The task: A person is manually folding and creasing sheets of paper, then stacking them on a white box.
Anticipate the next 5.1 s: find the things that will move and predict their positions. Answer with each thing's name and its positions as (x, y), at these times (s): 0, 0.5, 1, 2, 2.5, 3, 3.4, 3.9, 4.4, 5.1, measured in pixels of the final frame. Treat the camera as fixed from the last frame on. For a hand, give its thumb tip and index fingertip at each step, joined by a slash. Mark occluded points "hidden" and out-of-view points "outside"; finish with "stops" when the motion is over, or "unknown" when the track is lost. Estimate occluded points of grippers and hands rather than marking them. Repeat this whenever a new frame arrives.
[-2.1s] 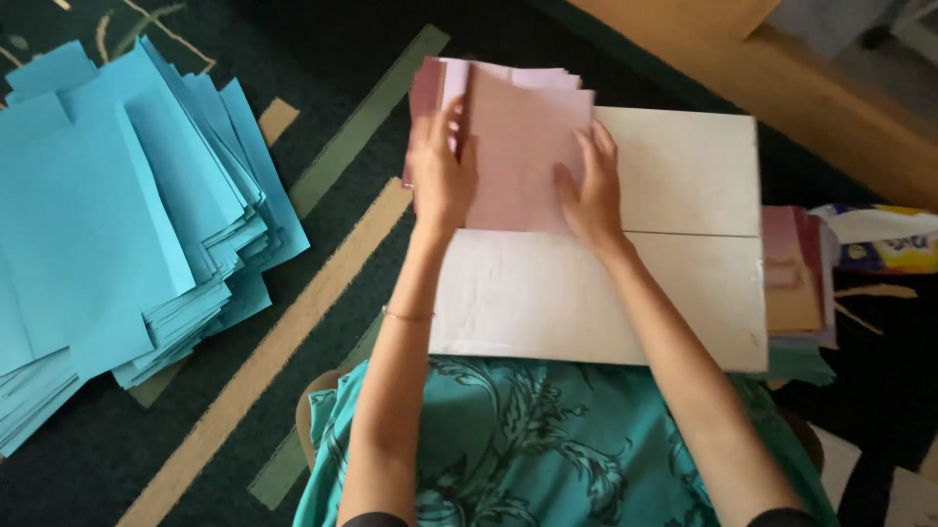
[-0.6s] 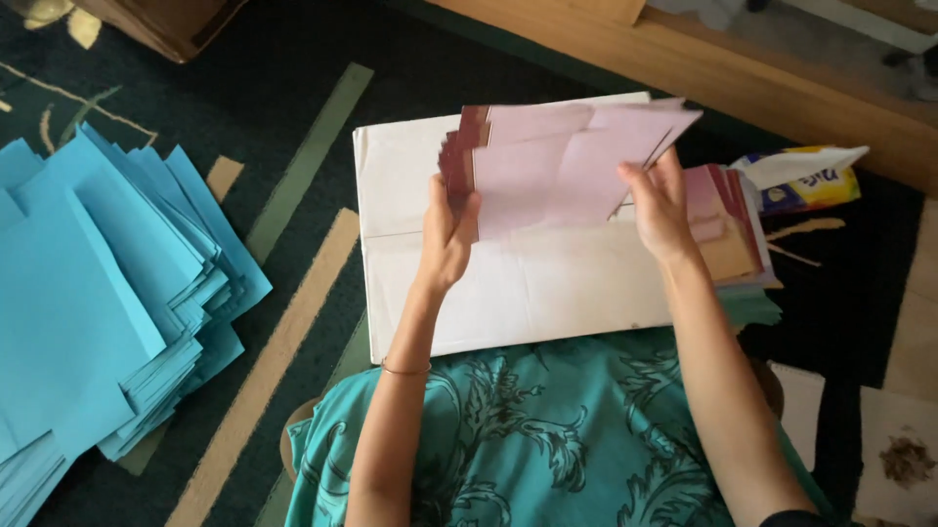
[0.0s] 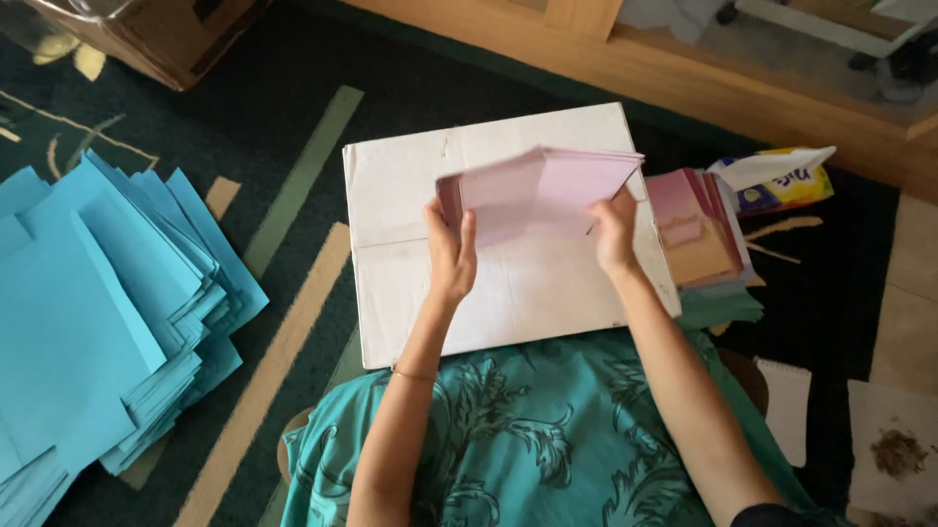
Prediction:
stack of unfolded pink sheets: (536, 196) (544, 198) (545, 217) (572, 205) (528, 220) (538, 212) (539, 211) (541, 224) (534, 227) (532, 232)
left hand: (469, 209)/(456, 199) (483, 226)/(471, 226) (522, 235)/(480, 170) (505, 226)/(497, 231) (513, 221)/(497, 228) (504, 222)/(495, 217) (509, 218)/(493, 221) (507, 234)/(494, 234) (508, 238)/(495, 234) (526, 258)/(503, 254)
right hand: (584, 205)/(592, 178) (584, 218)/(590, 199) (582, 234)/(587, 207) (445, 255)/(460, 143) (504, 182)/(517, 147) (534, 212)/(595, 101) (557, 224)/(584, 188) (548, 230)/(580, 218) (564, 209)/(538, 166) (561, 203)/(567, 205)

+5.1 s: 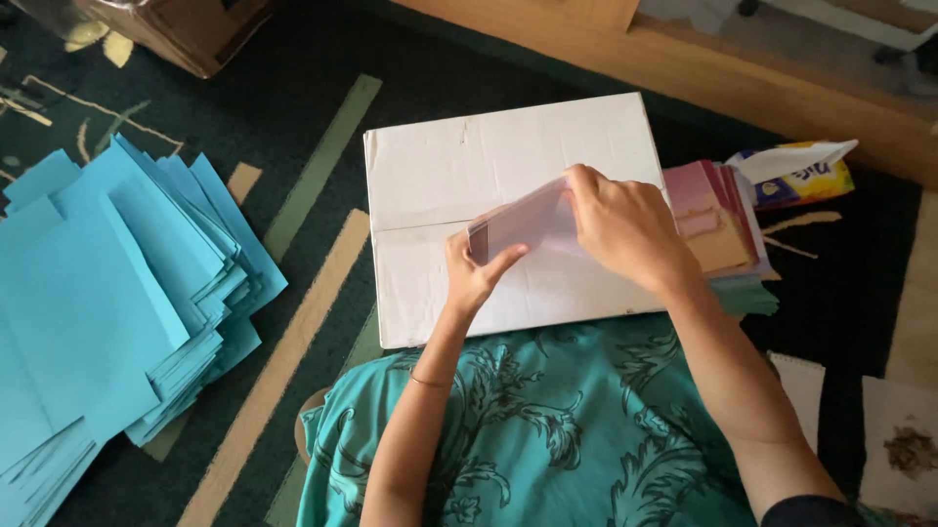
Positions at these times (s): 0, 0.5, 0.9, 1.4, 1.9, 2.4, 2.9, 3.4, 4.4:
stack of unfolded pink sheets: (550, 220) (555, 232) (551, 223) (560, 202) (554, 195) (417, 153) (412, 154) (421, 162) (421, 162)
left hand: (541, 246)/(519, 242) (534, 239)/(489, 258) (527, 233)/(484, 253) (533, 226)/(490, 250) (525, 208)/(488, 223) (377, 178)/(340, 149) (392, 184)/(336, 122) (683, 278)/(654, 215) (699, 269)/(666, 216)
right hand: (578, 193)/(584, 196) (576, 217)/(588, 201) (567, 213)/(571, 189) (571, 235)/(591, 184) (562, 215)/(580, 200) (461, 155)/(486, 132) (447, 154)/(498, 118) (724, 212)/(745, 215) (692, 233)/(699, 226)

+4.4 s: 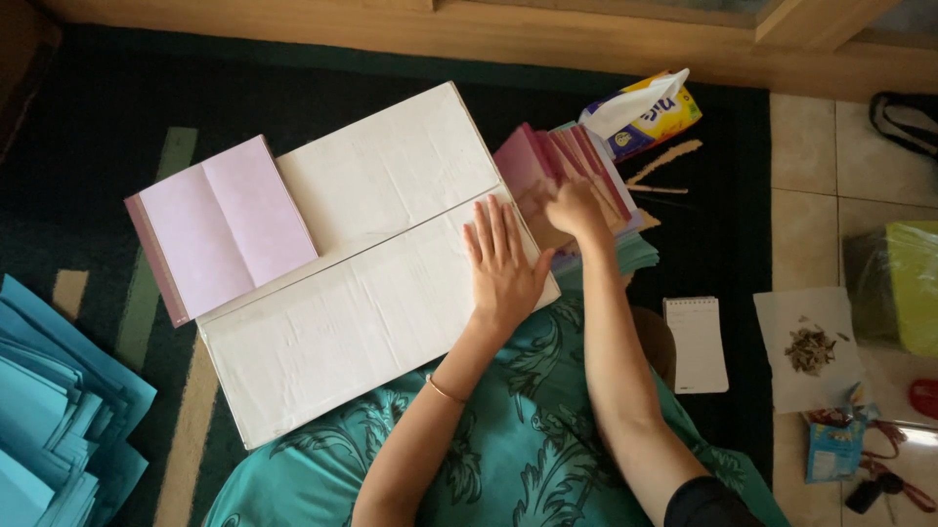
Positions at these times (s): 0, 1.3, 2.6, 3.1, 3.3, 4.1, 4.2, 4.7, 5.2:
bundle of folded pink and tan cards: (539, 183) (313, 270) (455, 199) (451, 211) (444, 215) (428, 240) stops
pink and tan card: hidden hidden (470, 181) (466, 190) (462, 189) (376, 202) (377, 202) (386, 202) (445, 182)
left hand: (557, 249)/(509, 204) (369, 242)/(312, 220) (458, 227)/(449, 201) (463, 221)/(424, 201) (462, 220)/(424, 201) (360, 218)/(339, 191) (356, 219)/(334, 192) (394, 229)/(316, 197) (473, 229)/(441, 172)
right hand: (552, 204)/(561, 192) (386, 248)/(408, 184) (488, 181)/(504, 163) (480, 188)/(506, 169) (471, 194)/(493, 173) (408, 207)/(409, 176) (416, 198)/(429, 172) (422, 205)/(420, 182) (443, 183)/(466, 158)

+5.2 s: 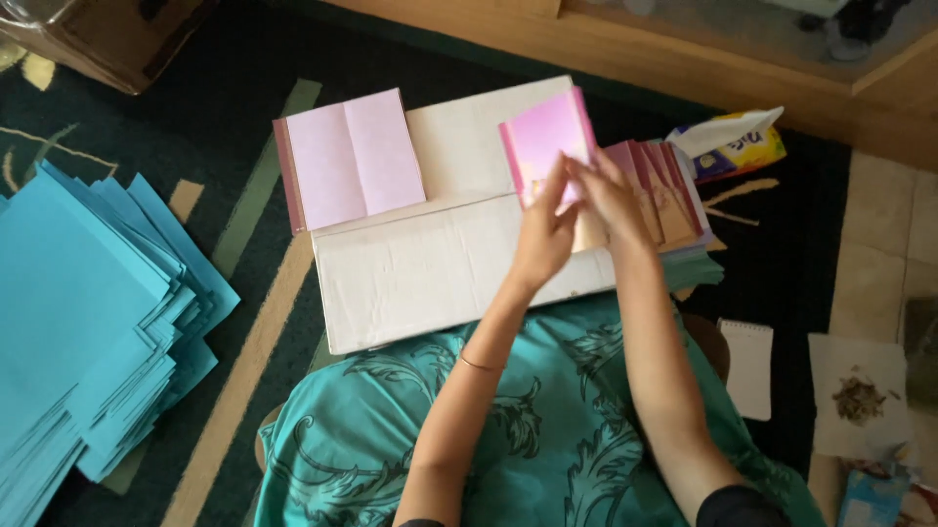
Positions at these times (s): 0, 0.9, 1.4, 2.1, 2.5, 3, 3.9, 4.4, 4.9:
bundle of folded pink and tan cards: (572, 198) (583, 185) (560, 218) (518, 154) (557, 165) (570, 183) stops
pink and tan card: (557, 161) (586, 186) (564, 223) (519, 157) (557, 167) (571, 183) (538, 204) (472, 231) (468, 241)
left hand: (572, 209)/(557, 150) (590, 203)/(542, 189) (522, 208)/(498, 152) (489, 184)/(475, 187) (521, 201)/(459, 170) (557, 254)/(533, 190) (542, 195)/(512, 186) (440, 223)/(428, 188) (437, 245)/(412, 210)
right hand: (558, 160)/(577, 145) (594, 180)/(624, 163) (567, 213)/(565, 179) (532, 159)/(550, 160) (554, 165)/(599, 141) (576, 178)/(603, 162) (546, 152)/(533, 164) (445, 219)/(446, 233) (464, 282)/(466, 261)

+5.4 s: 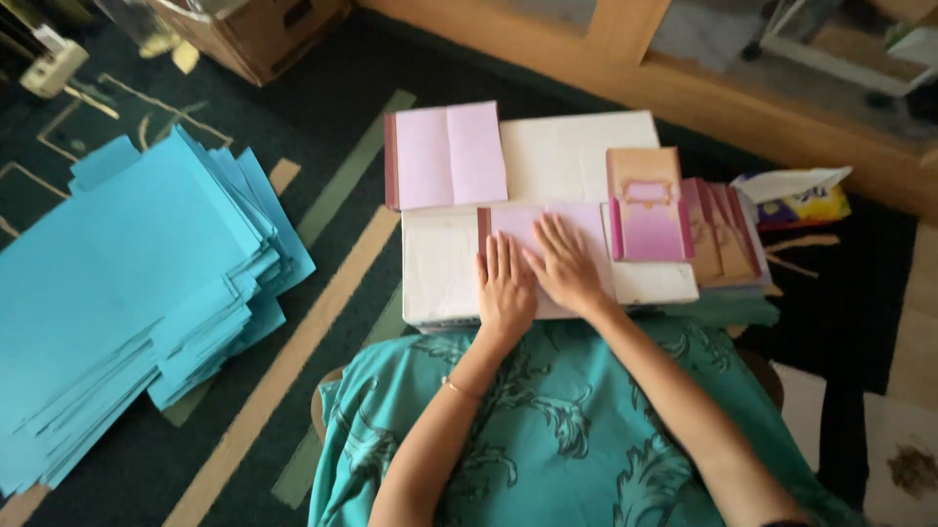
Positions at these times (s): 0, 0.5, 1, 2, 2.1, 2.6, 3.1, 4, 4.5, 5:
pink and tan card: (545, 259) (543, 266) (543, 265) (542, 266) (541, 265) (540, 265) (540, 269) (541, 269) (540, 263) (513, 163)
left hand: (531, 272)/(512, 240) (531, 275)/(512, 243) (527, 277)/(511, 244) (539, 324)/(549, 289) (537, 318)/(546, 285) (523, 257)/(505, 224) (517, 262)/(507, 229) (500, 268)/(472, 236) (487, 277)/(464, 226) (452, 204)/(449, 141)
right hand: (527, 254)/(534, 225) (530, 244)/(543, 207) (535, 265)/(540, 228) (529, 246)/(535, 208) (530, 246)/(533, 209) (536, 289)/(523, 249) (529, 265)/(534, 223) (549, 334)/(529, 262) (544, 314)/(529, 302) (533, 216)/(574, 179)

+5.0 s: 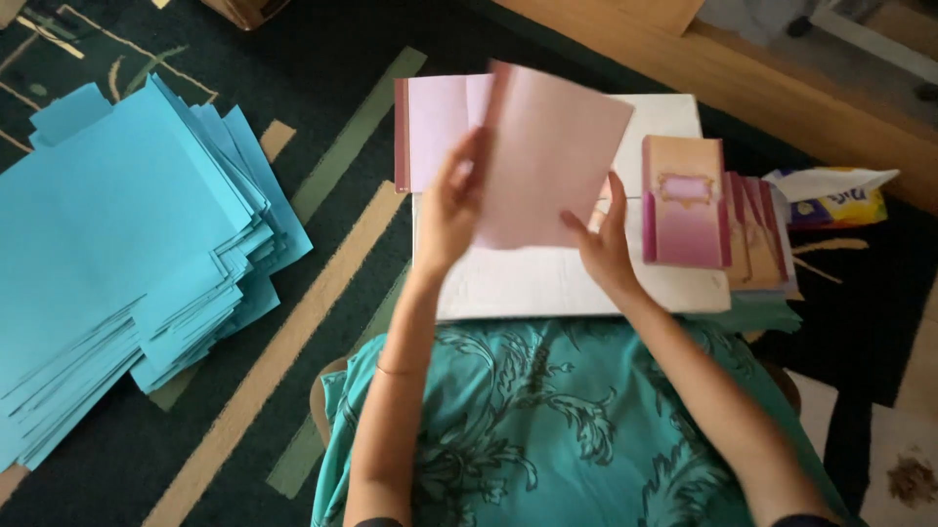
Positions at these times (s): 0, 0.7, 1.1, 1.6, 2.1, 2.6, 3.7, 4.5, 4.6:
stack of unfolded pink sheets: (440, 129) (461, 140) (461, 131) (469, 124) stops
pink and tan card: (547, 158) (461, 136) (461, 129) (470, 122) stops
pink and tan card: (684, 201) (684, 201) (684, 201) (684, 201) (671, 197) (630, 202) (583, 229) (574, 248) (574, 249)
left hand: (473, 200)/(476, 130) (413, 157)/(392, 127) (427, 142)/(384, 124) (652, 209)/(620, 184) (679, 229)/(643, 201) (518, 182)/(550, 197) (580, 202)/(546, 182) (554, 252)/(540, 214) (553, 254)/(541, 216)
right hand: (558, 214)/(607, 174) (508, 173)/(529, 134) (516, 164)/(533, 129) (668, 194)/(699, 177) (671, 216)/(702, 212) (655, 213)/(650, 197) (568, 245)/(569, 239) (567, 264)/(568, 223) (560, 251)/(574, 213)

